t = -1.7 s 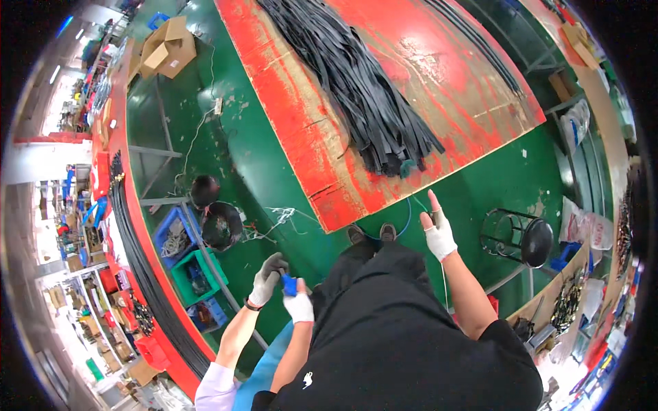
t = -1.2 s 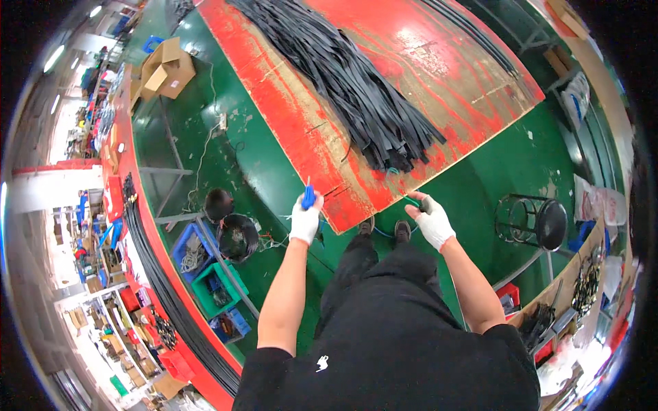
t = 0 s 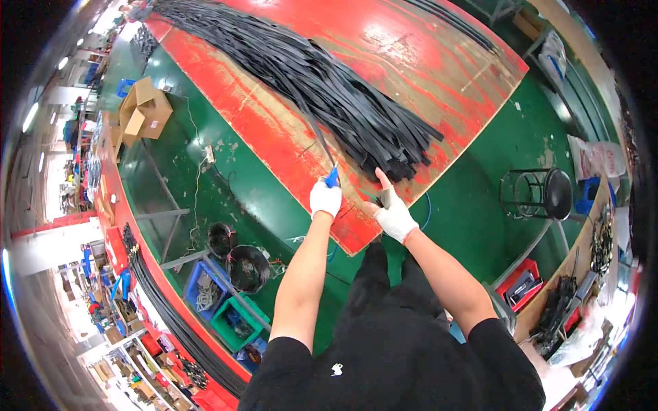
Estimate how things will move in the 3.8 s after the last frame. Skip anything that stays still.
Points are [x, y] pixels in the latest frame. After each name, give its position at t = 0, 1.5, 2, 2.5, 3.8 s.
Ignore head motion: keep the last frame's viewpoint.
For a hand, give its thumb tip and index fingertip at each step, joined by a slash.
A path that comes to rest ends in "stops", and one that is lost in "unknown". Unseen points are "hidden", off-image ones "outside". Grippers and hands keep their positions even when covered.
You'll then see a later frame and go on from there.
blue air blow gun: [332, 178] [329, 195] [325, 186] [324, 180] [322, 188]
long black sleeve strip: [306, 111] [296, 113] [291, 112] hidden hidden
thin black cable: [376, 200] [346, 179] [341, 184] [343, 178] [378, 216]
left hand: [335, 181]/[333, 183] [334, 199]/[327, 191] [329, 192]/[325, 188] [331, 185]/[328, 186] [332, 189]/[324, 194]
right hand: [367, 201]/[368, 186] [343, 182]/[342, 187] [333, 188]/[334, 188] [335, 183]/[337, 184] [376, 220]/[375, 222]

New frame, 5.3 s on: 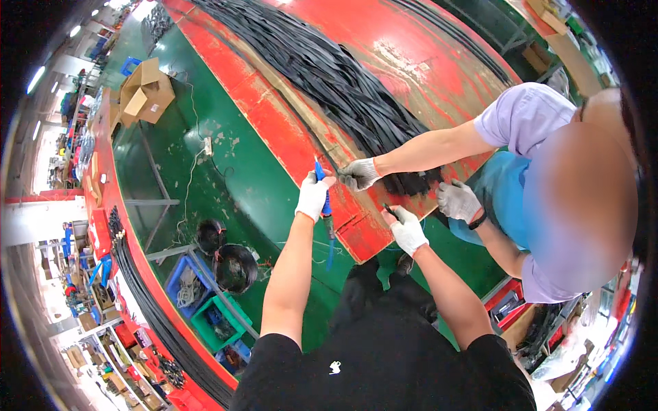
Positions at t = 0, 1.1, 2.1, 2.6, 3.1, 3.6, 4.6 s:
blue air blow gun: [322, 183] [334, 198] [349, 204] [352, 202] [349, 199] stops
long black sleeve strip: [276, 90] [280, 103] [298, 117] stops
thin black cable: [391, 212] [374, 206] [365, 196] [367, 195] [366, 192] [365, 194] [362, 196]
left hand: [332, 179]/[329, 175] [343, 200]/[344, 188] [357, 208]/[358, 198] [360, 208]/[360, 198] [360, 205]/[357, 196] [358, 203]/[354, 193] [355, 205]/[346, 187]
right hand: [385, 214]/[385, 214] [367, 208]/[368, 209] [360, 201]/[363, 202] [362, 199]/[367, 197] [364, 199]/[365, 201] [363, 203]/[364, 204] [360, 205]/[361, 206]

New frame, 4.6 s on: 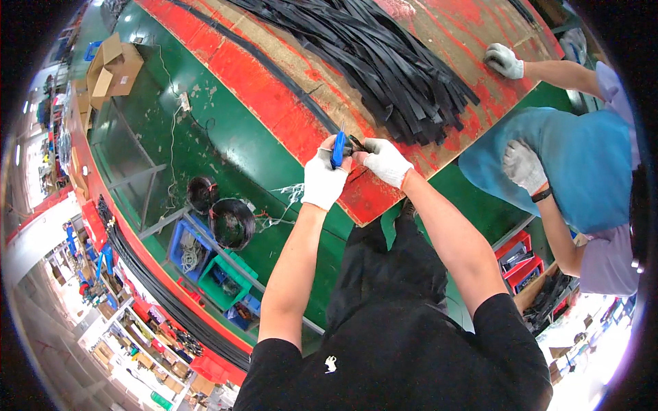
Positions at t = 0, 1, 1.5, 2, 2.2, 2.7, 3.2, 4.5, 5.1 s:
blue air blow gun: [338, 150] [339, 146] [342, 133] [341, 138] [344, 140] [339, 137] [336, 137] [322, 135] [319, 143]
long black sleeve strip: [262, 60] [260, 59] [269, 60] [273, 60] [274, 60] [272, 50] [274, 51] [265, 60] [268, 63]
thin black cable: [358, 144] [357, 145] [362, 148] [357, 152] [357, 151] [347, 146] [345, 142] [351, 156] [347, 155]
left hand: [349, 158]/[337, 135] [344, 155]/[334, 131] [350, 148]/[338, 124] [346, 147]/[334, 123] [348, 150]/[339, 126] [338, 146]/[333, 124] [338, 143]/[329, 124] [344, 141]/[323, 131] [336, 149]/[323, 139]
right hand: [356, 156]/[357, 156] [354, 157]/[354, 155] [368, 156]/[366, 151] [367, 161]/[364, 156] [366, 160]/[363, 155] [354, 154]/[352, 149] [350, 146]/[347, 142] [364, 169]/[362, 162] [365, 171]/[356, 159]

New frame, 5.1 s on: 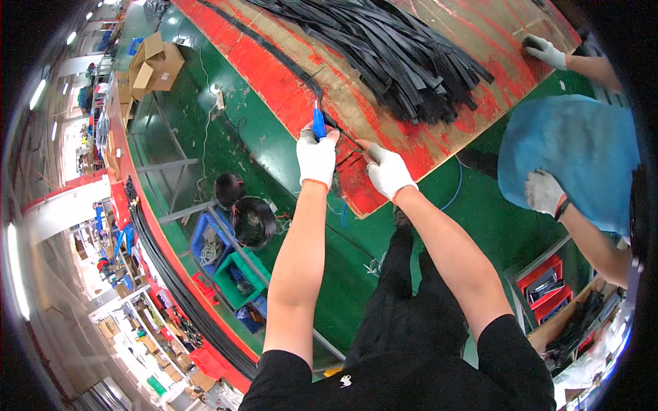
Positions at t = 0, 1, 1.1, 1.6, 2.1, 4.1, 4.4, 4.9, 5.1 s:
blue air blow gun: [319, 124] [346, 144] [346, 143] [349, 148] hidden [325, 148] [317, 154] [346, 135] [344, 137]
long black sleeve strip: [267, 46] [272, 50] [272, 51] [274, 54] [268, 55] [233, 59] [239, 68] [271, 28] [257, 38]
thin black cable: [350, 139] [354, 141] [354, 141] [355, 141] hidden [331, 146] [332, 159] [337, 153] [339, 151]
left hand: [336, 130]/[325, 122] [355, 154]/[328, 135] [354, 154]/[329, 135] [355, 160]/[332, 140] [354, 163]/[336, 145] [322, 154]/[334, 144] [318, 157]/[317, 144] [356, 142]/[331, 125] [350, 156]/[333, 135]
right hand: [368, 157]/[360, 144] [367, 154]/[360, 140] [367, 154]/[361, 140] [363, 152]/[359, 141] [317, 160]/[310, 153] [302, 141]/[305, 141] [295, 151]/[296, 149] [303, 148]/[306, 144] [297, 150]/[297, 144]

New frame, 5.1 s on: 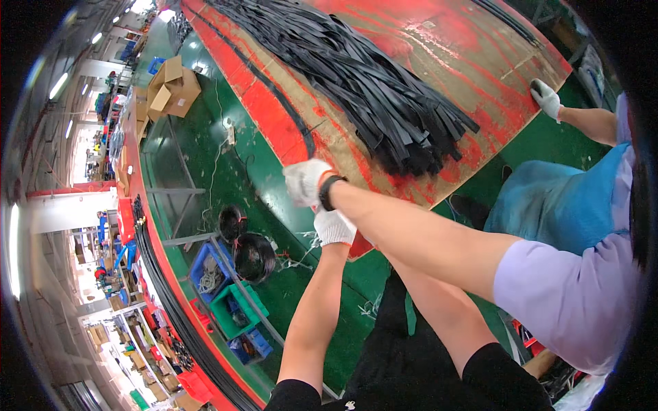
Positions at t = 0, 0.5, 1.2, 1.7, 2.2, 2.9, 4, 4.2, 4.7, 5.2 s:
blue air blow gun: [341, 186] [335, 191] [334, 196] [332, 191] [329, 176] [355, 202] [364, 218] [368, 217] [376, 224] [387, 227]
long black sleeve strip: [270, 86] [278, 93] [284, 97] [288, 93] [280, 91] [296, 105] [319, 150] [322, 144] [331, 129] [315, 128]
thin black cable: [337, 197] [343, 190] [361, 206] [393, 246] [406, 257] [408, 277] [399, 260] [407, 268] [421, 309] [427, 299]
left hand: [346, 203]/[331, 183] [343, 197]/[319, 174] [336, 196]/[325, 176] [336, 190]/[323, 172] [333, 178]/[319, 160] [358, 209]/[343, 186] [372, 222]/[359, 209] [372, 222]/[361, 210] [381, 227]/[370, 216] [390, 233]/[381, 219]
right hand: [298, 195]/[299, 189] [354, 204]/[353, 192] [376, 223]/[382, 205] [445, 317]/[447, 315] [453, 326]/[451, 328] [444, 344]/[440, 345] [415, 282]/[414, 285] [431, 302]/[428, 300] [459, 371]/[457, 373] [449, 338]/[445, 339]

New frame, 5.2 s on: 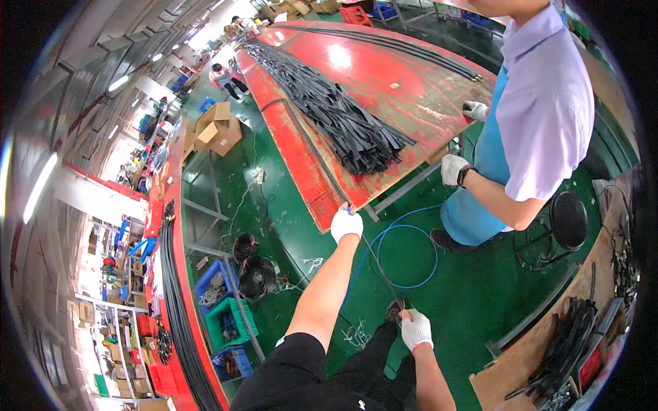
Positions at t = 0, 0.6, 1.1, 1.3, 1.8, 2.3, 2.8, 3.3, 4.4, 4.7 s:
blue air blow gun: [350, 210] [340, 208] [327, 216] [337, 213] [333, 219] [346, 230] [354, 234] [336, 215] [334, 206] [335, 205]
long black sleeve strip: [306, 139] [295, 139] [284, 152] [287, 150] [282, 150] [298, 155] [302, 158] [299, 141] [303, 150] [304, 150]
thin black cable: [381, 269] [375, 275] [391, 312] [399, 307] [398, 316] [400, 317] [389, 295] [377, 270] stops
left hand: [351, 211]/[347, 205] [346, 210]/[338, 203] [334, 219]/[325, 211] [342, 216]/[336, 210] [337, 222]/[330, 214] [349, 234]/[343, 225] [356, 236]/[350, 227] [336, 221]/[326, 206] [334, 213]/[321, 194] [335, 213]/[322, 192]
right hand: [407, 312]/[404, 318] [400, 319]/[400, 324] [440, 406]/[438, 406] [442, 394]/[441, 393] [435, 384]/[433, 388] [443, 402]/[442, 405] [409, 327]/[409, 335] [410, 335]/[409, 346] stops

